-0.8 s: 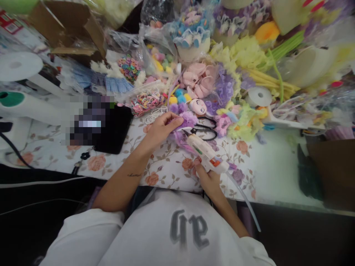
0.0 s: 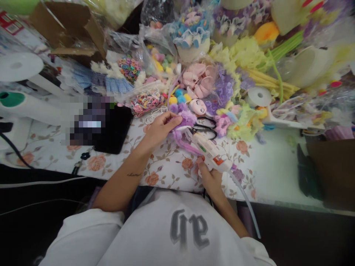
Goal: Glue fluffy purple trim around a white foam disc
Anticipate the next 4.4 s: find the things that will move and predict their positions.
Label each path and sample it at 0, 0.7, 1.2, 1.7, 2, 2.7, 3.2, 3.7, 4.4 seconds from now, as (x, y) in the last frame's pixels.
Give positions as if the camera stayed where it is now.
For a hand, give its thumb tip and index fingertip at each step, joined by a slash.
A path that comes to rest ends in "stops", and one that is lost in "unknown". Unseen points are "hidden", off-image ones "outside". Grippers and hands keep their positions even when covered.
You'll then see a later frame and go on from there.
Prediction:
white hot glue gun: (211, 152) (217, 153) (311, 157) (300, 155) stops
white foam disc with fluffy purple trim: (185, 123) (178, 119) (182, 118) (182, 120) (182, 120) (187, 119) (189, 122) (189, 123) (190, 127)
left hand: (182, 118)/(180, 122) (179, 110)/(174, 116) (184, 113)/(176, 112) (179, 115)/(177, 119) (176, 113)/(176, 120) (179, 114)/(181, 119) (186, 121)/(185, 119) (186, 121)/(185, 119) (190, 124)/(189, 120)
right hand: (198, 160)/(198, 172) (202, 160)/(198, 164) (299, 159)/(290, 158) unknown

